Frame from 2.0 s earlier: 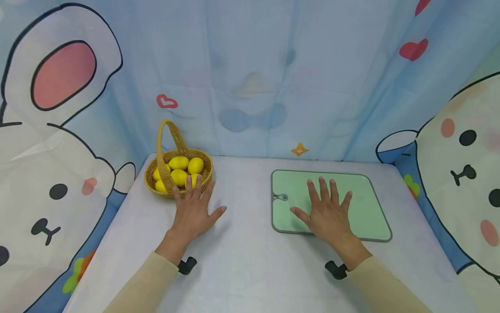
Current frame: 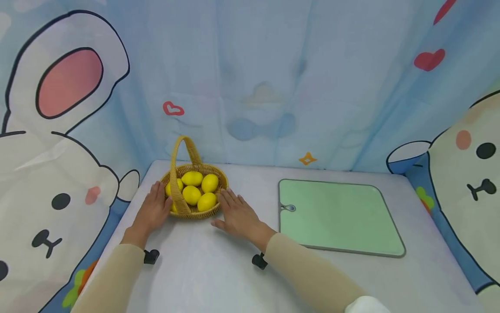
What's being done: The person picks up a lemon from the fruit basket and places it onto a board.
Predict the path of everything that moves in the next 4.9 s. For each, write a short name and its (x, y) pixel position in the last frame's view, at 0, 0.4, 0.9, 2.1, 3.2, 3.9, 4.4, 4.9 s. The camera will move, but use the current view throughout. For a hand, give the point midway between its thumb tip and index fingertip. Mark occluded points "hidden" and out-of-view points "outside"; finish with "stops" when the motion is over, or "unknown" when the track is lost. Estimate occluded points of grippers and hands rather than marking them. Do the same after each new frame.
wicker basket: (195, 190) (209, 202) (224, 210) stops
yellow lemon: (191, 195) (191, 195) (191, 195) (191, 195) (226, 215) stops
left hand: (183, 189) (196, 200) (212, 211) (218, 211) stops
right hand: (230, 206) (246, 222) (266, 229) (270, 211) (233, 209) (233, 213) (233, 215) (234, 221)

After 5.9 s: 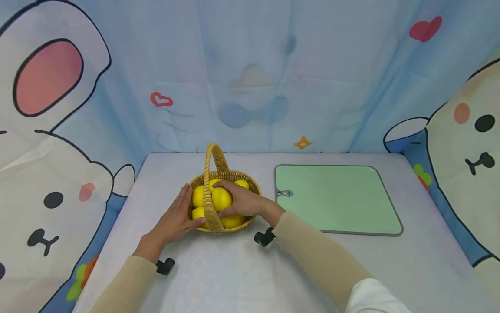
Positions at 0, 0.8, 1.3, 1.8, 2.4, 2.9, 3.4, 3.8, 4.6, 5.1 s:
yellow lemon: (221, 199) (233, 185) (248, 180) (273, 176) (308, 174) (308, 179) (301, 181) stops
right hand: (230, 199) (244, 185) (257, 179) (283, 175) (317, 171) (316, 176) stops

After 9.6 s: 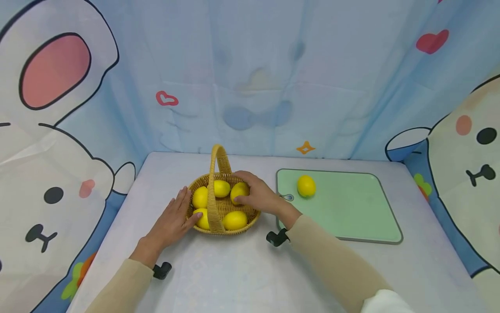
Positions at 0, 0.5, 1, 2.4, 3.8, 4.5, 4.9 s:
yellow lemon: (239, 192) (231, 201) (225, 203) (225, 194) (262, 178) (317, 168) (329, 176)
right hand: (247, 186) (243, 195) (238, 200) (234, 190) (271, 178) (324, 165) (336, 173)

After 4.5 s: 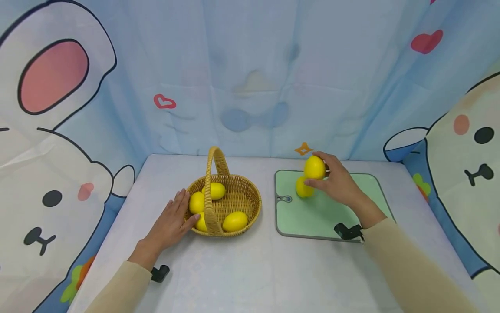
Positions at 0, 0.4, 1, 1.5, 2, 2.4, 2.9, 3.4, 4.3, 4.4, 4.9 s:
yellow lemon: (315, 169) (327, 177) (326, 185) stops
right hand: (321, 166) (334, 174) (333, 182) (332, 183) (331, 183) (330, 183) (332, 184) (331, 184) (333, 179) (334, 176) (298, 174)

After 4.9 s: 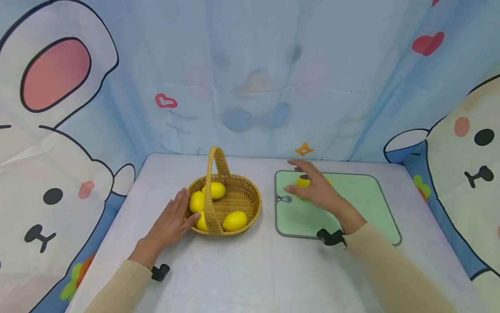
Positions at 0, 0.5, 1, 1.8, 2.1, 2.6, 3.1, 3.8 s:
yellow lemon: (234, 221) (234, 221) (231, 221) (228, 208) (230, 204) (232, 196) (237, 192) (257, 179)
right hand: (298, 175) (245, 199) (238, 215) (240, 206) (242, 203) (240, 193) (247, 190) (267, 179)

